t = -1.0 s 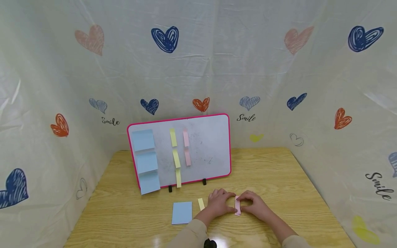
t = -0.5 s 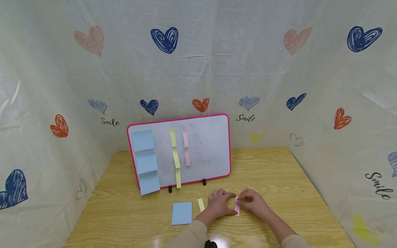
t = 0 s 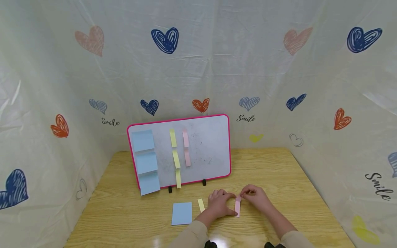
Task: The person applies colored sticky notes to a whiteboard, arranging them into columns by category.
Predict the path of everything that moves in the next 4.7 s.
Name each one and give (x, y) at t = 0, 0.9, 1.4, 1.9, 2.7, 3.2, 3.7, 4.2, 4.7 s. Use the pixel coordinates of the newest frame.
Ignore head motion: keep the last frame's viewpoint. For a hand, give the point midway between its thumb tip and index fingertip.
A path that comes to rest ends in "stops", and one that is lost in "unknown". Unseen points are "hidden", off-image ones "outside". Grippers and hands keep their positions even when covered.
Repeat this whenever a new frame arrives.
pink sticky note strip: (238, 200) (239, 195) (239, 189) (237, 186) (234, 189) (232, 184) (225, 176) (214, 173) (202, 173)
narrow pink sticky note pad: (238, 209) (237, 208) (237, 205) (238, 198) (237, 204) (235, 201) (234, 200) stops
left hand: (236, 208) (236, 208) (235, 209) (234, 209) (235, 209) (234, 209) (230, 202) (216, 190) (202, 187)
right hand: (241, 196) (241, 190) (240, 185) (238, 184) (233, 185) (232, 180) (225, 176) (215, 176) (203, 179)

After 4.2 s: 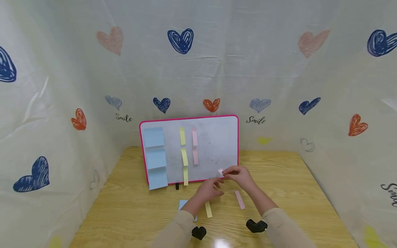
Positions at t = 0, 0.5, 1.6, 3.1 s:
pink sticky note strip: (221, 173) (209, 172) (197, 174) (196, 176)
left hand: (223, 190) (209, 186) (192, 177) (194, 173)
right hand: (223, 175) (210, 178) (197, 181) (197, 182)

